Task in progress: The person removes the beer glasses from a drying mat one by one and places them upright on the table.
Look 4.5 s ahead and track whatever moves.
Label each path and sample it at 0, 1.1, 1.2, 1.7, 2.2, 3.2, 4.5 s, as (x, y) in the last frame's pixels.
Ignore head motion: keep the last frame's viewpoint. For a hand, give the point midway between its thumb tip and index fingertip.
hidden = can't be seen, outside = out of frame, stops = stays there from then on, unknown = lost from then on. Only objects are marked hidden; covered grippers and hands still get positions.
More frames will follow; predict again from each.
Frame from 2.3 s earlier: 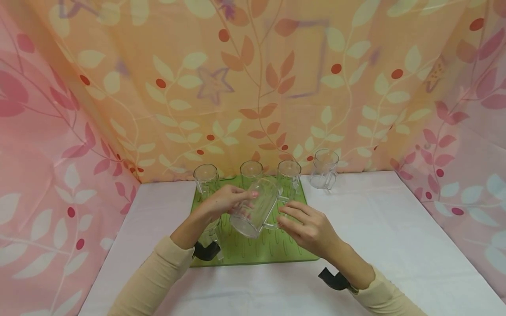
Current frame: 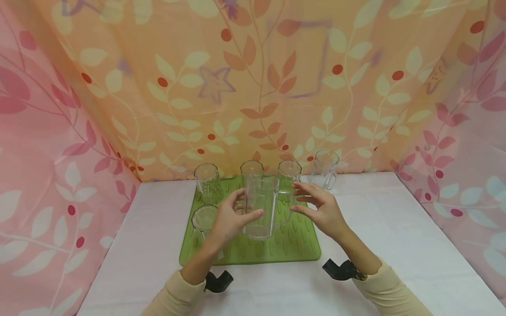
clear glass beer mug: (261, 205) (263, 210) (263, 210) (265, 211) (265, 211) (266, 212) (283, 183)
left hand: (254, 199) (255, 206) (255, 206) (258, 208) (259, 208) (259, 207) (262, 209)
right hand: (292, 198) (290, 202) (291, 203) (292, 205) (292, 205) (292, 207) (311, 181)

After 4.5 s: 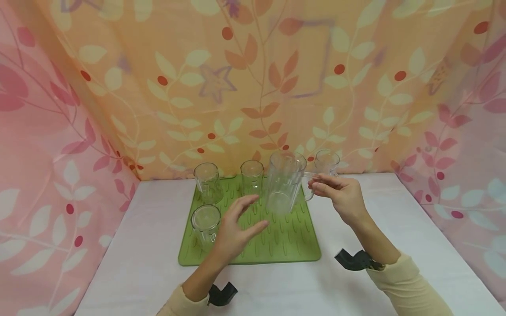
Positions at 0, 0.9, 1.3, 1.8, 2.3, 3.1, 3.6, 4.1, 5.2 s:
clear glass beer mug: (284, 183) (315, 152) (331, 142) (345, 139) (360, 138) (371, 146) (370, 155) (357, 165) (349, 171)
left hand: (263, 210) (207, 209) (186, 214) (179, 224) (183, 236) (187, 244) (188, 248) stops
right hand: (312, 182) (343, 156) (357, 149) (373, 146) (384, 148) (394, 155) (389, 164) (374, 172) (364, 180)

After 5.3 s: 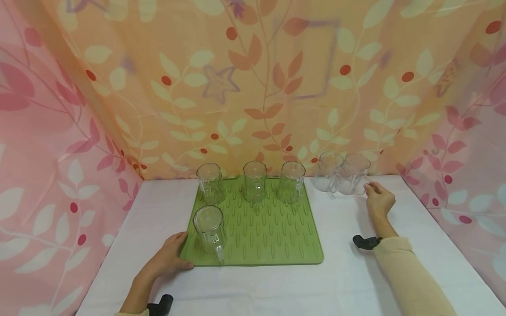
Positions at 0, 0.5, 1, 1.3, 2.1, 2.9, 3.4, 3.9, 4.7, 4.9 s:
right hand: (367, 183) (365, 182) (369, 184) (368, 190) (331, 205) (266, 228) (233, 244) (219, 254) (215, 256) (219, 254)

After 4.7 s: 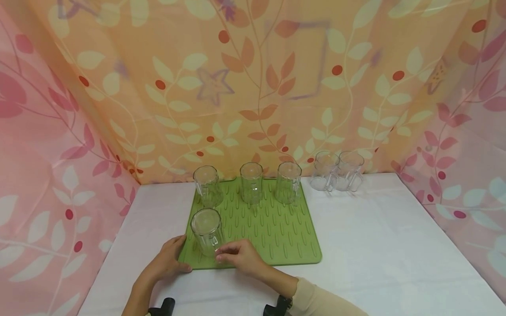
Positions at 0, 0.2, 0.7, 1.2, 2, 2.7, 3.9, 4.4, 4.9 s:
clear glass beer mug: (208, 233) (209, 232) (213, 231) (215, 232) (230, 224) (249, 209) (285, 193) stops
right hand: (214, 259) (217, 256) (226, 248) (234, 239) (250, 226) (269, 211) (308, 199) stops

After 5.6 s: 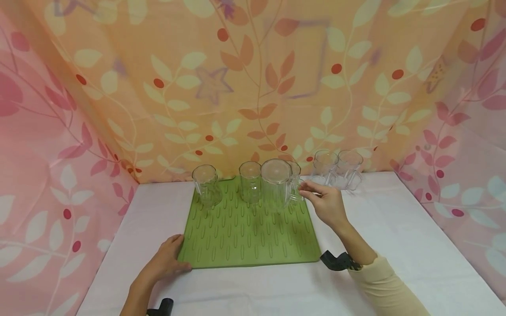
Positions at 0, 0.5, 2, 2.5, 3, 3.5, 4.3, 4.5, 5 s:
clear glass beer mug: (276, 183) (275, 180) (266, 204) (264, 209) (261, 215) (259, 218) stops
left hand: (186, 252) (192, 230) (229, 198) (243, 201) (249, 205) (252, 207) (252, 209) stops
right hand: (300, 190) (300, 189) (295, 210) (292, 218) (287, 223) (284, 226) (283, 228) (282, 230) (279, 234)

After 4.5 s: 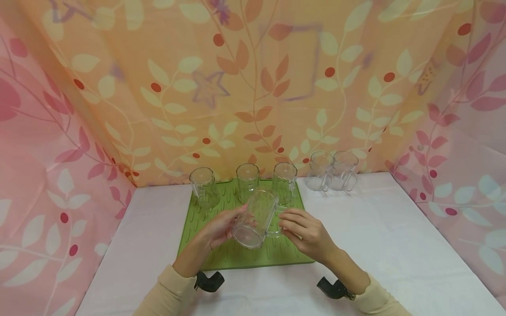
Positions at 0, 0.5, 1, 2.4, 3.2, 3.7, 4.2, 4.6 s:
left hand: (250, 212) (248, 213) (247, 213) (247, 218) (251, 223) stops
right hand: (278, 230) (276, 234) (276, 229) (286, 209) stops

